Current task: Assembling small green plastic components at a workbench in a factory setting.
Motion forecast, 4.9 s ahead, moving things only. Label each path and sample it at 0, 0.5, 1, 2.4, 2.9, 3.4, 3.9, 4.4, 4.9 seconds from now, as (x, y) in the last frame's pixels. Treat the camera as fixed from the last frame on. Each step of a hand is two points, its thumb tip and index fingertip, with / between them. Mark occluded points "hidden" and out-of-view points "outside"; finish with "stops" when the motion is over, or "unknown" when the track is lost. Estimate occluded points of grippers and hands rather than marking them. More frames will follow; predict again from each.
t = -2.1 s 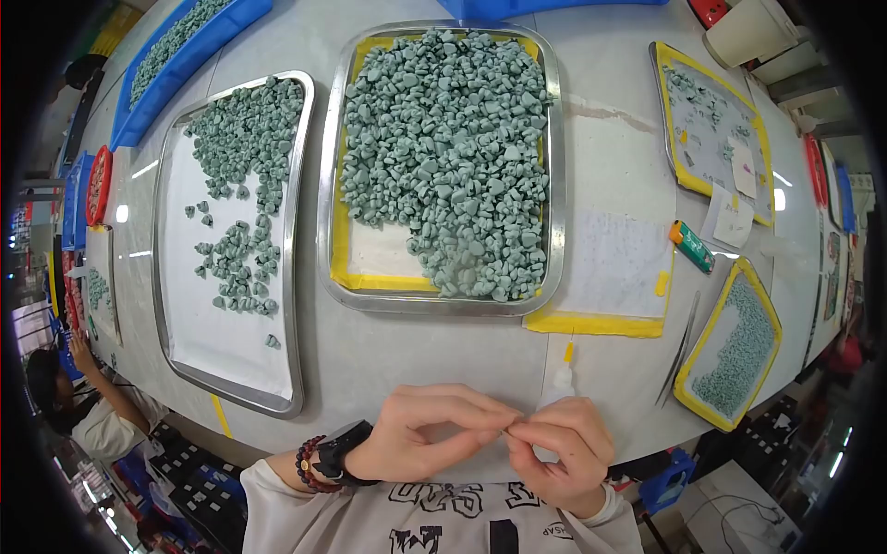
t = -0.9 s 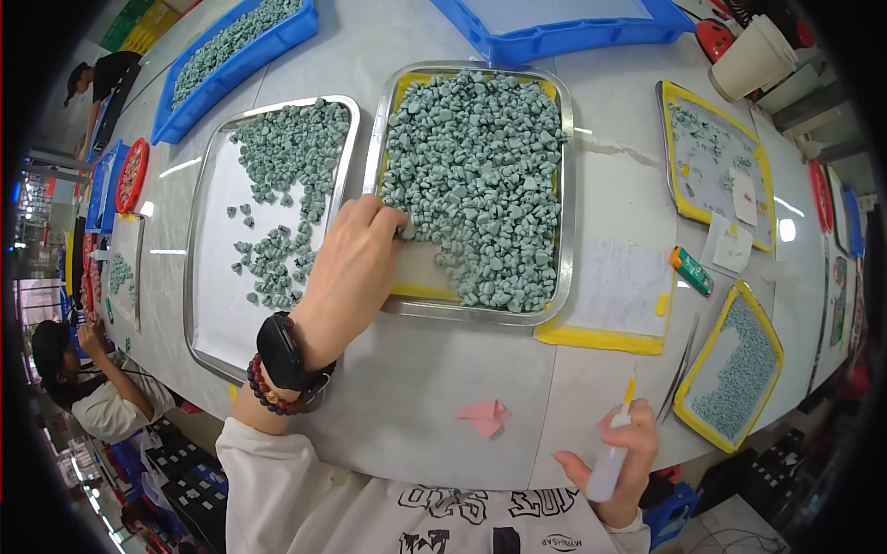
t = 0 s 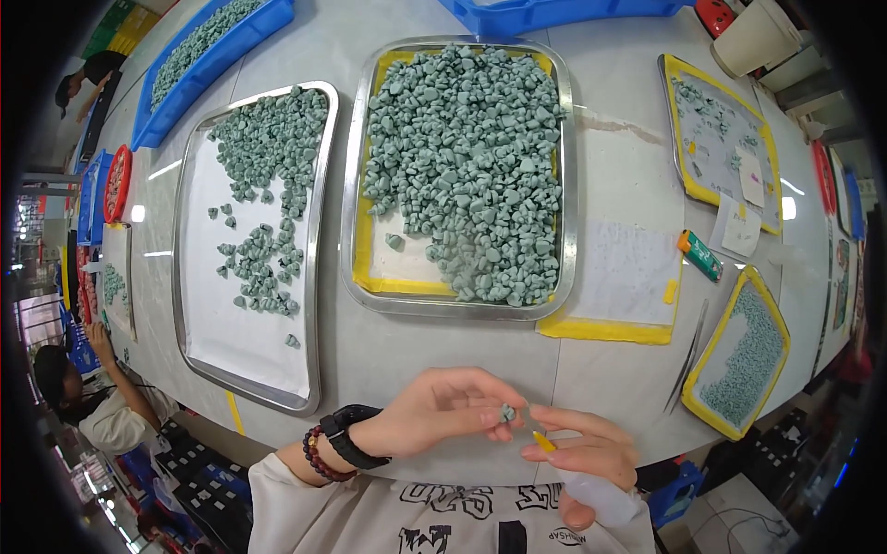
white glue bottle with yellow nozzle: (590, 489) (582, 486) (585, 492) (585, 382) stops
small green plastic component: (507, 413) (502, 418) (503, 423) (486, 411) (500, 430) (513, 440) (513, 431) (514, 432) (511, 421)
left hand: (492, 416)/(513, 408) (488, 434)/(507, 402) (489, 439)/(510, 407) (484, 419)/(484, 402) (486, 435)/(496, 416) (503, 448)/(531, 416) (503, 441)/(530, 413) (499, 441)/(526, 418) (496, 434)/(518, 415)
right hand: (575, 527)/(563, 450) (575, 514)/(540, 446) (569, 512)/(544, 453) (705, 393)/(715, 388) (649, 445)/(658, 450) (535, 428)/(535, 427) (546, 426)/(537, 420) (544, 434)/(539, 434) (534, 437)/(522, 433)

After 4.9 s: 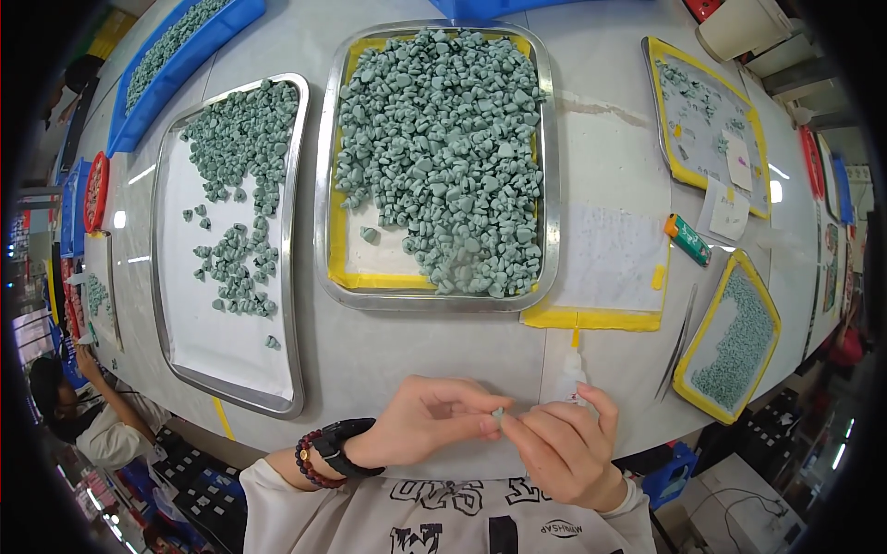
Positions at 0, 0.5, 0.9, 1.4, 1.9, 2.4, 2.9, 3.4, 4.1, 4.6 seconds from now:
white glue bottle with yellow nozzle: (572, 379) (572, 379) (572, 379) (572, 379) (572, 379) (572, 379) (572, 379) (590, 428) (607, 482) (583, 473)
small green plastic component: (499, 414) (498, 423) (500, 428) (497, 433) (498, 425) (498, 426) (268, 344) hidden hidden hidden
small green plastic component: (370, 235) (370, 235) (370, 235) (370, 235) (370, 235) (370, 235) (370, 235) (370, 235) (494, 394) (499, 403)
left hand: (484, 428)/(506, 407) (485, 430)/(505, 411) (484, 433)/(499, 415) (485, 436)/(500, 417) (486, 430)/(500, 412) (489, 430)/(501, 415) (284, 310)/(294, 296) (329, 272)/(336, 243) (479, 403)/(500, 376) (484, 414)/(500, 389)
right hand: (523, 429)/(511, 426) (513, 432)/(516, 425) (510, 432)/(515, 427) (514, 431)/(519, 428) (514, 426)/(514, 425) (515, 432)/(513, 430) (569, 423)/(600, 374) (538, 438)/(587, 398) (604, 539)/(574, 462) (573, 505)/(538, 434)

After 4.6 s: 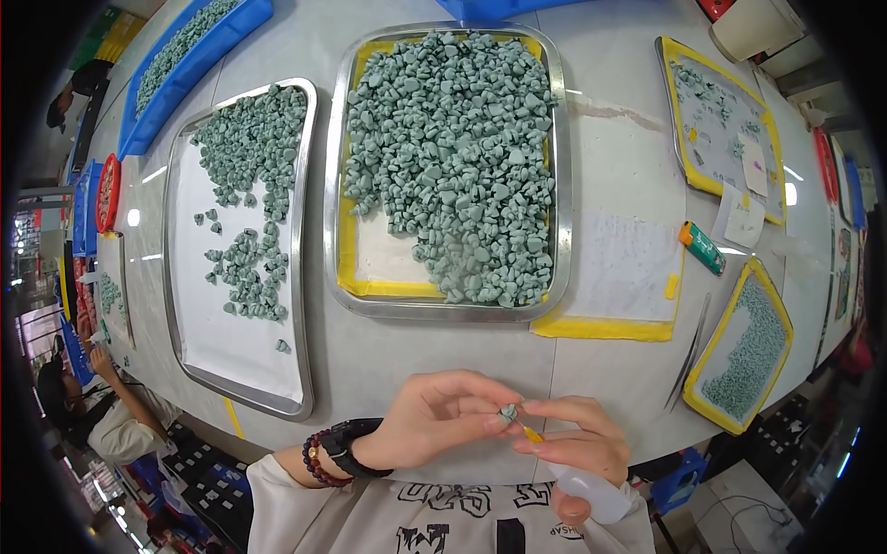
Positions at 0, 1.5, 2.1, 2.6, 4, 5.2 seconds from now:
white glue bottle with yellow nozzle: (586, 489) (579, 393) stops
small green plastic component: (507, 413) (499, 414) (514, 437) (525, 442) (523, 433) (519, 433)
left hand: (492, 423)/(509, 399) (483, 422)/(497, 401) (499, 445)/(514, 423) (506, 448)/(532, 427) (503, 441)/(536, 422) (506, 445)/(528, 424)
right hand: (574, 519)/(544, 446) (709, 390)/(717, 382) (593, 435)/(605, 424) (537, 445)/(539, 444) (545, 445)/(538, 441) (538, 438)/(537, 436)

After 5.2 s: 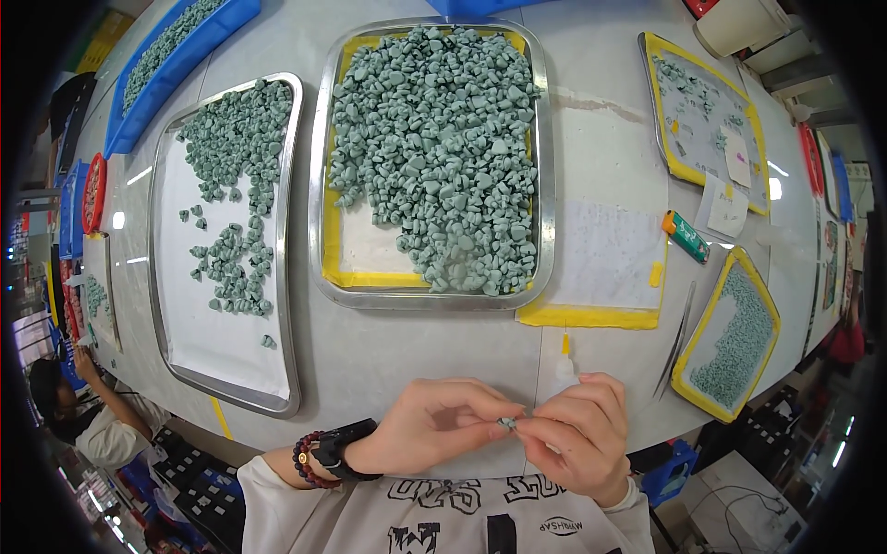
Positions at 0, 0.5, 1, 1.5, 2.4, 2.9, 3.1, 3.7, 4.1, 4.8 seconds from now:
white glue bottle with yellow nozzle: (564, 371) (564, 371) (564, 371) (564, 371) (564, 371) (564, 371) (564, 371) (561, 395) (622, 481) (582, 477)
small green plastic component: hidden hidden hidden hidden hidden hidden hidden (481, 429) (502, 408) (490, 403)
left hand: (495, 436)/(516, 413) (493, 437)/(508, 414) (493, 440)/(515, 418) (490, 437)/(509, 425) (485, 433)/(497, 426) (329, 307)/(336, 284) (367, 255)/(379, 233) (475, 442)/(490, 427) (486, 421)/(503, 397) (481, 417)/(501, 385)

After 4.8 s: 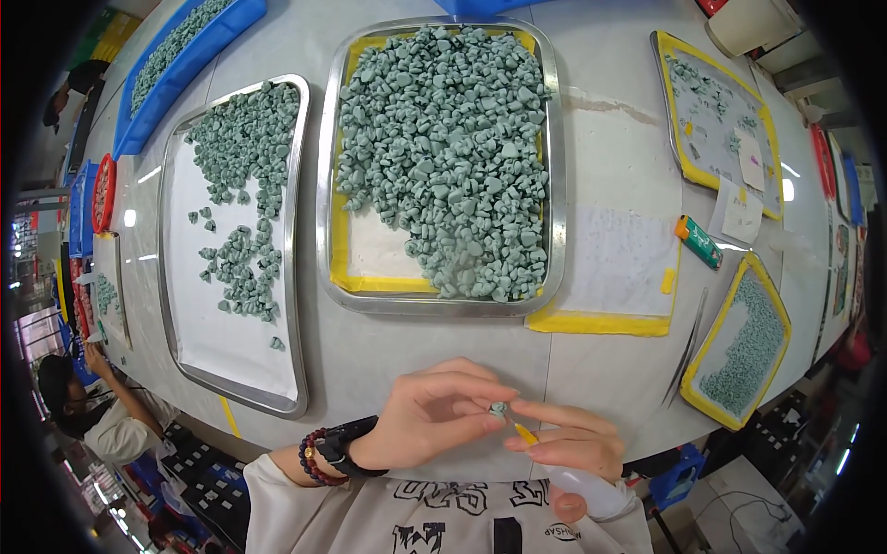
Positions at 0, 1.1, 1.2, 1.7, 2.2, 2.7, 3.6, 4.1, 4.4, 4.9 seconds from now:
white glue bottle with yellow nozzle: (585, 489) (582, 485) (584, 487) (589, 480) (580, 377) stops
small green plastic component: (498, 409) hidden hidden (488, 406) (485, 401) (507, 428) (510, 426) (510, 422) (509, 425) (509, 431)
right hand: (569, 513)/(540, 444) (553, 514)/(534, 442) (562, 511)/(538, 442) (541, 471)/(554, 424) (705, 381)/(713, 376) (590, 454)/(591, 452) (531, 437)/(524, 429) (522, 433)/(528, 431) stops

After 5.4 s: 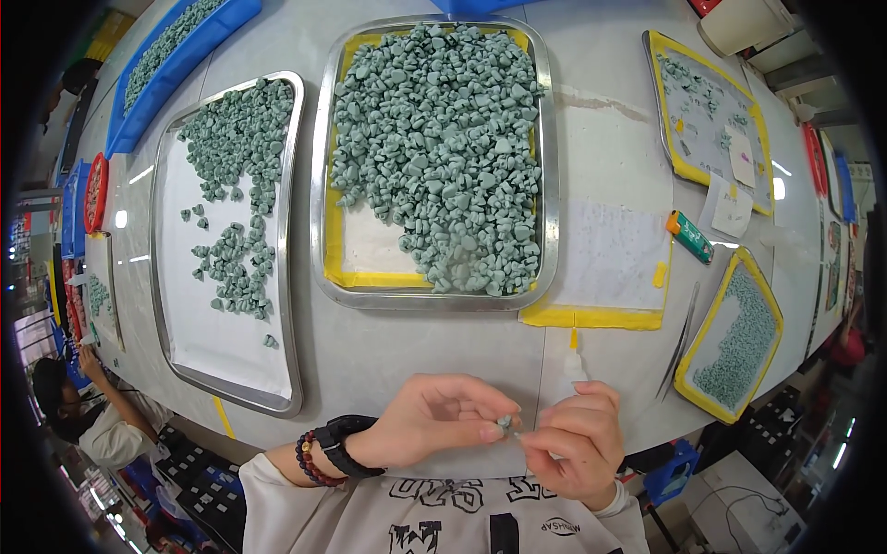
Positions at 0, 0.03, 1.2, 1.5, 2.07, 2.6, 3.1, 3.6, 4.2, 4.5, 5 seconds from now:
small green plastic component: (504, 422) (503, 423) (508, 444) (507, 439) (509, 436) (506, 432) (505, 435) (502, 418) (502, 423) (500, 424) (501, 416)
left hand: (491, 436)/(506, 412) (490, 437)/(506, 412) (491, 453)/(513, 435) (490, 453)/(511, 433) (496, 450)/(520, 427) (491, 443)/(507, 427) (490, 443)/(506, 424) (489, 426)/(506, 400) (488, 434)/(503, 414) (489, 434)/(502, 417) (487, 426)/(507, 406)
right hand: (522, 433)/(528, 436) (522, 433)/(528, 437) (520, 442)/(524, 442) (518, 443)/(522, 443) (525, 445)/(531, 438) (512, 438)/(520, 430) (518, 435)/(524, 430) (513, 430)/(520, 421) (518, 428)/(523, 419) (517, 428)/(521, 425) (525, 434)/(532, 428)

